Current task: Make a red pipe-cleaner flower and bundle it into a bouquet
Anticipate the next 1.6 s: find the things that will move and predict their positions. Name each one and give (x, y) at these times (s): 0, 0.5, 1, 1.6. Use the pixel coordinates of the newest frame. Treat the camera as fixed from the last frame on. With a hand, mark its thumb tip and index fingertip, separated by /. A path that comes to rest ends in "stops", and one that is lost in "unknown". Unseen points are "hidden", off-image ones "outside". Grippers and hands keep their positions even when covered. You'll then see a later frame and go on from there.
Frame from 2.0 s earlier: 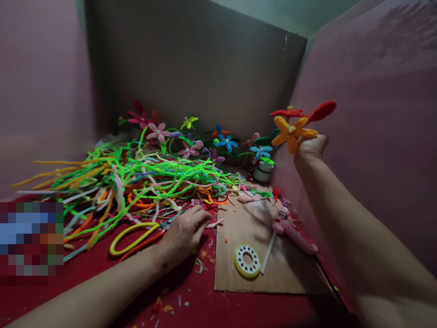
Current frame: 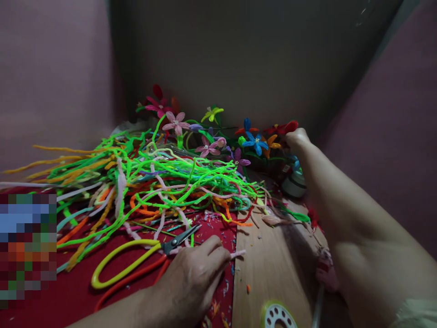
left hand: (220, 263)/(230, 268) (221, 261)/(229, 267) (220, 261)/(228, 267) (231, 259)/(230, 267)

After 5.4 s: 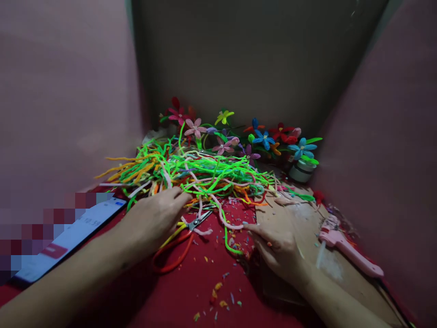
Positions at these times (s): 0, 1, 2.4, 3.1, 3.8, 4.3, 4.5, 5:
bunch of orange pipe cleaners: (131, 168) (131, 168) (140, 162) (155, 154) (180, 175) (191, 180) (214, 190) (292, 175)
left hand: (179, 210)/(188, 207) (213, 199)/(216, 196) (141, 159)/(131, 160) (147, 141)/(144, 142) (193, 202)/(198, 194) (189, 171)/(189, 156) (188, 165)/(188, 154) (192, 168)/(188, 155)
right hand: (255, 236)/(244, 229) (241, 243)/(232, 239) (249, 241)/(239, 240) (248, 242)/(238, 239) (184, 169)/(174, 180) (192, 175)/(187, 179) (214, 187)/(220, 188) (283, 191)/(282, 190)

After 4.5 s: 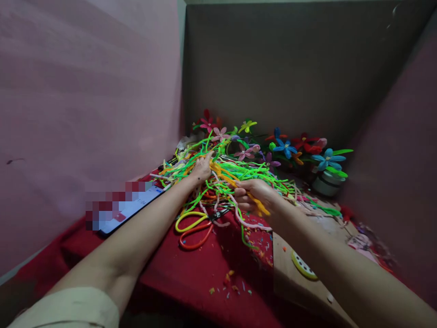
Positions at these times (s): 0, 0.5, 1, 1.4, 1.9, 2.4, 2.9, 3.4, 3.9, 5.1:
bunch of orange pipe cleaners: (236, 185) (307, 174) (267, 196) (262, 205) (259, 203) (257, 205) (262, 212) (253, 202) (264, 228) (264, 228)
left hand: (213, 165)/(213, 156) (216, 168)/(213, 157) (251, 192)/(248, 191) (257, 203)/(256, 203) (254, 201)/(250, 199) (246, 194)/(246, 193) (228, 161)/(228, 159) (236, 154)/(233, 153) (252, 183)/(250, 177) (240, 200)/(229, 206)
right hand: (235, 185)/(240, 185) (298, 191)/(297, 191) (274, 212)/(276, 220) (265, 218)/(259, 218) (266, 218)/(260, 217) (268, 218)/(256, 206) (272, 223)/(258, 211) (270, 212)/(259, 211) (280, 205)/(280, 221) (284, 206)/(287, 216)

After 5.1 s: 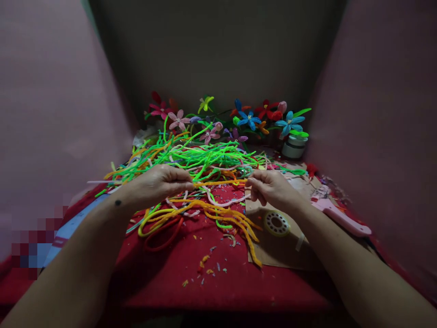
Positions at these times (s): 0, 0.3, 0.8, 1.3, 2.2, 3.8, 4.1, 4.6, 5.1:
scissors with yellow and red handles: (172, 223) (172, 223) (172, 223) (172, 223) (167, 225) (159, 231) (172, 219) (195, 207) (201, 205)
single orange pipe cleaner: (218, 183) (220, 176) (221, 165) (215, 163) (220, 166) (204, 167) (207, 171) (205, 172) (212, 160)
left hand: (196, 188)/(187, 197) (192, 185)/(187, 193) (185, 173)/(182, 178) (178, 169)/(178, 169) (184, 208)/(184, 208) (154, 234)/(162, 223) (170, 223)/(180, 210) (185, 214)/(197, 197) (186, 214)/(199, 197)
right hand: (246, 180)/(251, 190) (253, 172)/(257, 182) (265, 158)/(261, 172) (260, 167)/(257, 173) (257, 169)/(255, 173) (240, 189)/(241, 188) (239, 186)/(239, 188) (238, 188)/(237, 196) (237, 194)/(234, 194)

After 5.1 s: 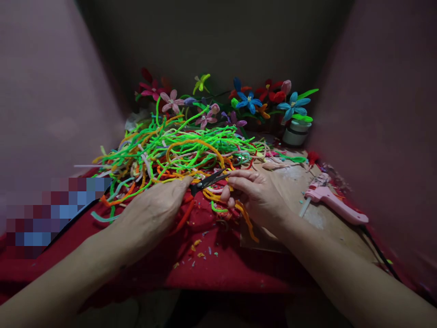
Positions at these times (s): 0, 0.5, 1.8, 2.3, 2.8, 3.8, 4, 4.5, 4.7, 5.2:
scissors with yellow and red handles: (192, 191) (192, 191) (169, 173) (164, 157) (182, 203) (174, 208) stops
single orange pipe cleaner: (201, 142) (201, 143) (205, 159) (205, 162) (216, 125) (188, 161) (185, 160) (191, 165) (206, 184) (215, 192)
left hand: (176, 201)/(191, 183) (172, 200)/(192, 184) (190, 181)/(189, 173) (187, 161)/(183, 155) (180, 205)/(189, 194) (191, 148)/(196, 154) (192, 149)/(194, 159) (197, 158)/(192, 165) (210, 168)/(202, 177) (222, 175)/(208, 188)
right hand: (229, 180)/(226, 180) (227, 181)/(228, 183) (225, 189)/(222, 184) (223, 195)/(223, 193) (230, 177)/(231, 176) (215, 194)/(215, 198) (211, 198)/(219, 202) (213, 213)/(201, 205) (212, 197)/(208, 192) (214, 196)/(216, 201)

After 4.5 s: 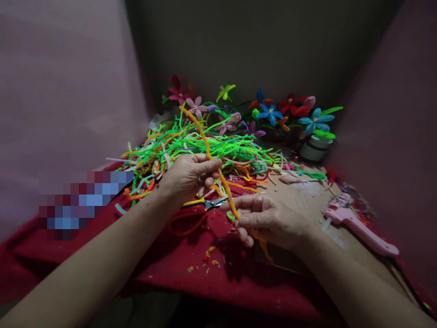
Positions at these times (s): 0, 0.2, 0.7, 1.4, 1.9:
single orange pipe cleaner: (218, 170) (231, 190) (239, 200) (238, 198) (235, 198)
left hand: (224, 164)/(218, 170) (236, 175)/(227, 183) (247, 184)/(231, 194) (244, 178)/(232, 194) (223, 163)/(223, 167)
right hand: (239, 220)/(224, 211) (237, 204)/(231, 198) (238, 203)/(238, 209) (236, 201)/(240, 209) (234, 204)/(237, 211)

